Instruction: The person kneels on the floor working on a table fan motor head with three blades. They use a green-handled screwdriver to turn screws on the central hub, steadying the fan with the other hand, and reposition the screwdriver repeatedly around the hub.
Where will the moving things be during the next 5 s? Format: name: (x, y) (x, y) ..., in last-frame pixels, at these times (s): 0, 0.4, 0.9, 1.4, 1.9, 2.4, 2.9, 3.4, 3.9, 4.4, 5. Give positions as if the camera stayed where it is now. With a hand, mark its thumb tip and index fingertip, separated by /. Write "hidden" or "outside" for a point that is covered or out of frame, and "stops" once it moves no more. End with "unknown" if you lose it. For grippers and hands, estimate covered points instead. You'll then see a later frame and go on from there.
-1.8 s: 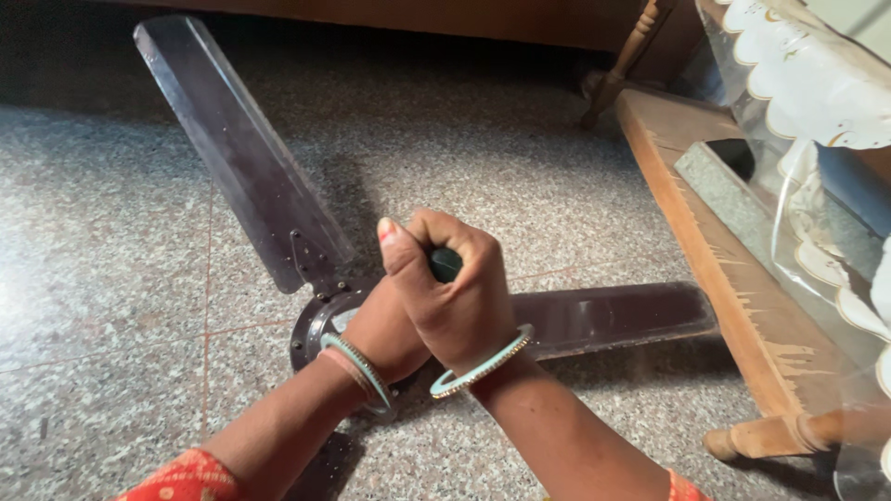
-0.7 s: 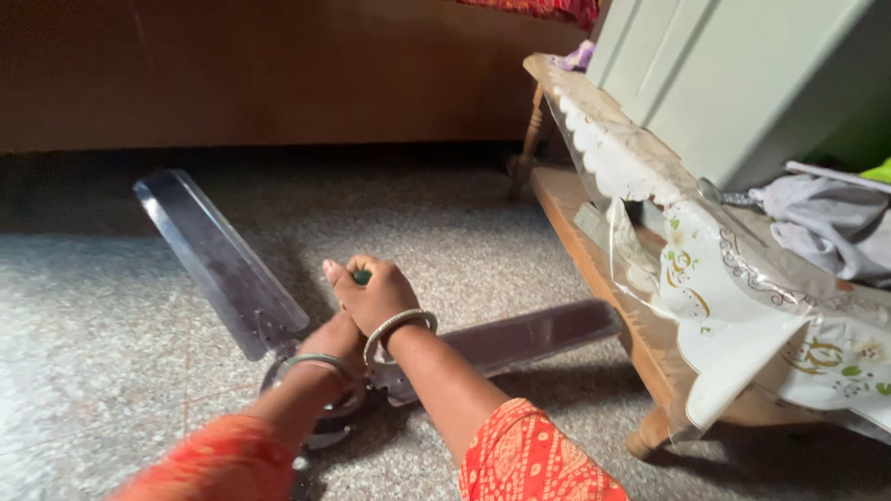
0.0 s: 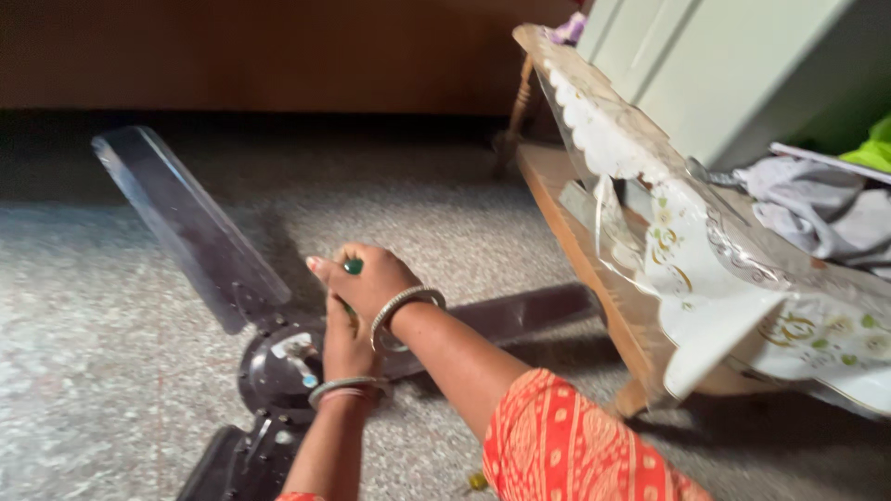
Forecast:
green-handled screwdriver: (354, 269) (340, 265) (324, 264) (337, 263) (336, 274) (310, 276) (309, 273) (340, 276) (327, 270) (331, 269) (321, 274)
left hand: (372, 295)/(346, 270) (355, 295)/(326, 268) (360, 277)/(350, 269) (360, 281)/(360, 274) (359, 282)/(338, 259) (342, 280)/(352, 289) (320, 281)/(354, 289) (358, 294)/(353, 279) (357, 294)/(363, 286) (350, 294)/(341, 266) (343, 292)/(332, 269)
right hand: (310, 265)/(338, 287) (296, 264)/(314, 249) (307, 275)/(321, 249) (316, 266)/(340, 245) (306, 280)/(311, 270) (288, 282)/(305, 269) (285, 276)/(304, 262) (316, 281)/(311, 257) (309, 276)/(323, 256) (310, 280)/(317, 256) (296, 269)/(293, 254)

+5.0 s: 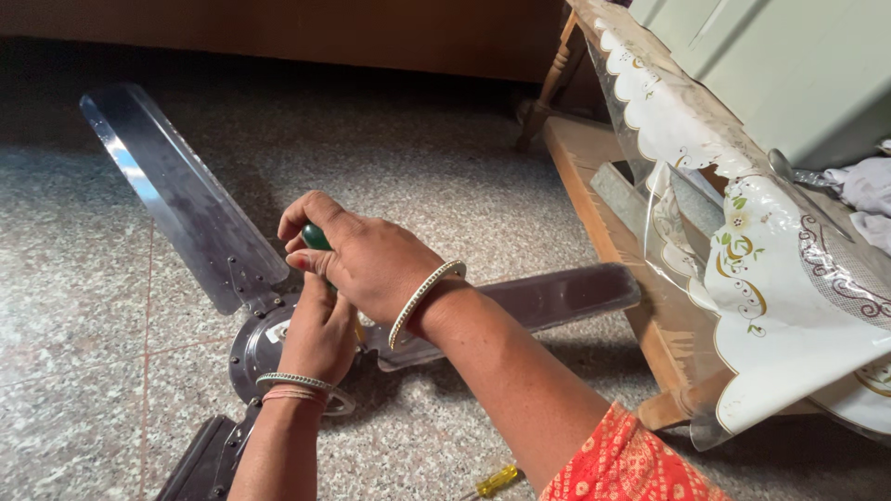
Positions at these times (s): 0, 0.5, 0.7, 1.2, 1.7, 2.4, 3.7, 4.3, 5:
green-handled screwdriver: (324, 260) (326, 260) (327, 260) (325, 260) (324, 259) (320, 251) (335, 250) (336, 246) (329, 226)
left hand: (349, 281)/(337, 252) (350, 280)/(339, 252) (351, 280)/(341, 252) (350, 277)/(339, 249) (349, 278)/(339, 253) (359, 268)/(352, 245) (365, 278)/(370, 275) (352, 269)/(335, 233) (340, 247)/(330, 215)
right hand: (295, 257)/(292, 237) (297, 259)/(293, 240) (293, 257)/(292, 237) (294, 258)/(293, 239) (294, 258)/(293, 239) (296, 258)/(308, 235) (304, 264)/(317, 240) (309, 235)/(324, 203) (305, 221)/(292, 167)

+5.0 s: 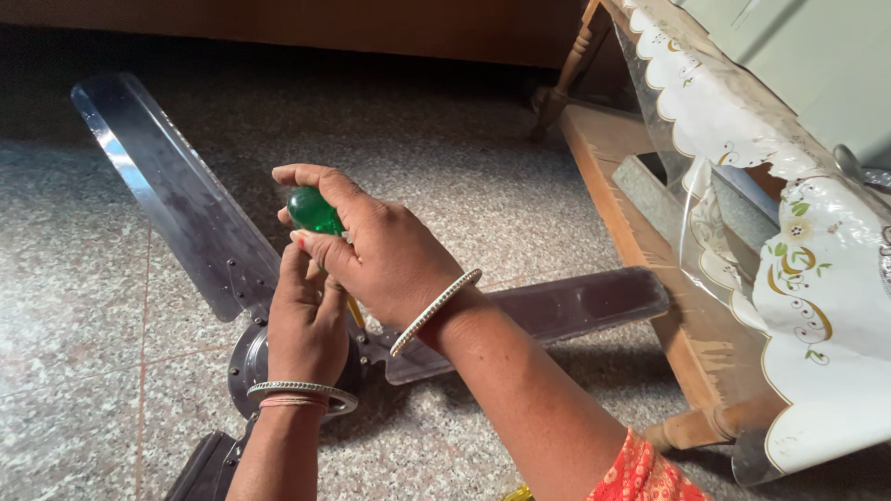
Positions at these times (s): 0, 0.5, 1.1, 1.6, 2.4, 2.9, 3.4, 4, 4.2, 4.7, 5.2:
green-handled screwdriver: (326, 239) (323, 228) (327, 230) (327, 229) (331, 241) (318, 247) (319, 251) (325, 246) (331, 251) (333, 249) (342, 266)
left hand: (339, 261)/(328, 225) (339, 259)/(335, 244) (343, 259)/(334, 246) (345, 255)/(338, 244) (351, 269)/(339, 252) (358, 279)/(361, 261) (365, 280)/(372, 273) (370, 280)/(370, 273) (381, 296)/(375, 281) (375, 280)/(374, 277) (381, 274)/(372, 259)
right hand: (295, 237)/(281, 173) (306, 231)/(281, 163) (309, 231)/(283, 162) (309, 230)/(283, 161) (317, 247)/(285, 186) (298, 266)/(302, 234) (293, 271)/(307, 255) (284, 252)/(314, 235) (285, 248)/(322, 233) (285, 250)/(323, 234) (258, 284)/(315, 279)

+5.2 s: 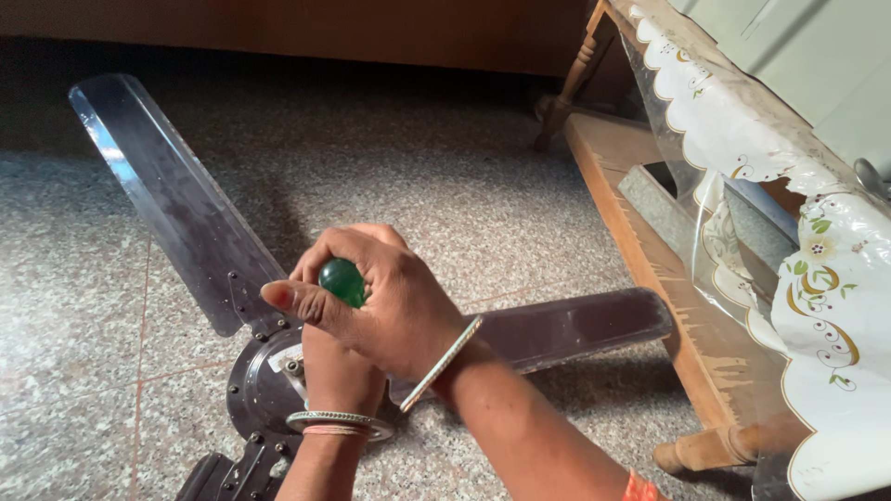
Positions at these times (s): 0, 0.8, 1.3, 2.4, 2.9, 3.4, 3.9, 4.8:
green-handled screwdriver: (343, 284) (349, 281) (343, 285) (401, 266) (378, 259) (318, 356) (308, 370) (307, 373)
left hand: (384, 290)/(374, 274) (387, 287)/(385, 284) (308, 276)/(364, 296) (383, 310)/(380, 281) (373, 315)/(368, 294) (330, 386)/(317, 361) (321, 396)/(310, 375) (322, 406)/(322, 387)
right hand: (255, 308)/(315, 299) (289, 269)/(330, 308) (286, 263)/(325, 307) (344, 276)/(377, 250) (320, 261)/(353, 220) (261, 386)/(280, 340) (248, 404)/(269, 354) (227, 428)/(277, 350)

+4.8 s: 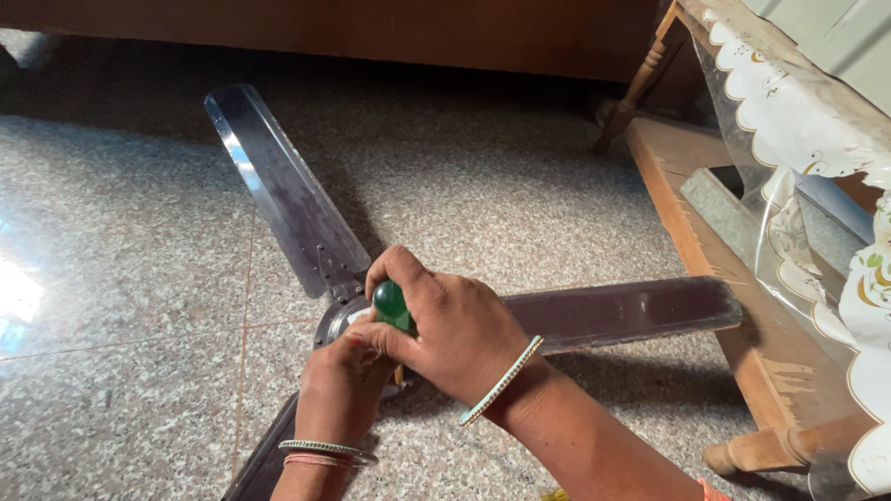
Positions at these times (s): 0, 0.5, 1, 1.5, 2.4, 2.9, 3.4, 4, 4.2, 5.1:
green-handled screwdriver: (394, 315) (395, 316) (399, 331) (396, 330) (407, 342) (419, 342) (410, 340) (396, 353) (423, 336) (405, 338)
left hand: (398, 350)/(398, 335) (394, 354)/(398, 334) (403, 356)/(397, 342) (423, 366)/(393, 338) (436, 348)/(428, 367) (442, 358)/(437, 351) (445, 350)/(419, 316) (430, 345)/(408, 325) (454, 363)/(446, 355) (430, 351)/(425, 351)
right hand: (347, 336)/(380, 286) (349, 337)/(381, 289) (380, 357)/(370, 318) (381, 351)/(388, 294) (387, 376)/(395, 326) (390, 370)/(411, 318) (379, 382)/(413, 326) (362, 391)/(387, 349) (387, 360)/(420, 335) (372, 367)/(378, 313)

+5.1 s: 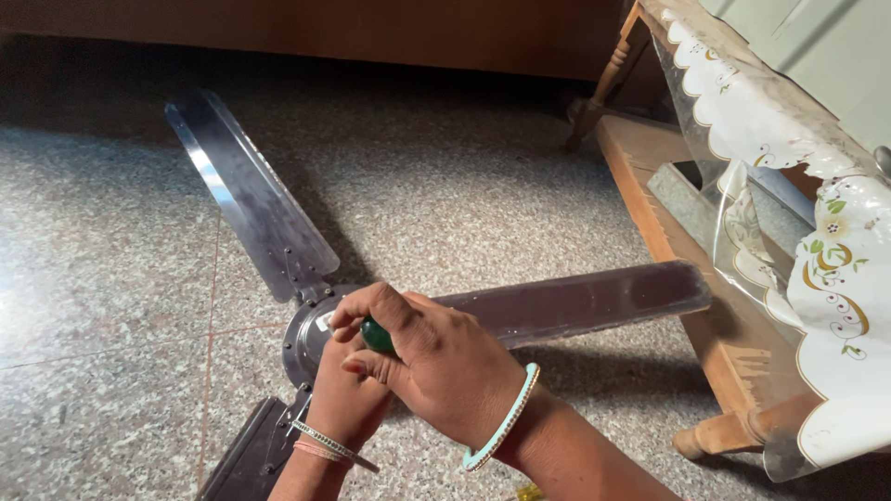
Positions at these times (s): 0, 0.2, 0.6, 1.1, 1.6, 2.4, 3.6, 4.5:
green-handled screwdriver: (377, 337) (373, 333) (372, 336) (367, 341) (366, 344) (377, 337) (310, 246) (293, 256)
left hand: (405, 349)/(401, 349) (406, 342)/(400, 342) (406, 344)/(399, 343) (405, 347)/(400, 347) (412, 346)/(398, 337) (406, 344)/(397, 344) (340, 265)/(313, 260) (308, 283)/(295, 264)
right hand: (339, 366)/(345, 312) (339, 364)/(338, 304) (337, 367)/(340, 312) (333, 373)/(336, 323) (333, 374)/(344, 326) (336, 367)/(351, 325) (265, 218)/(280, 182) (265, 238)/(260, 202)

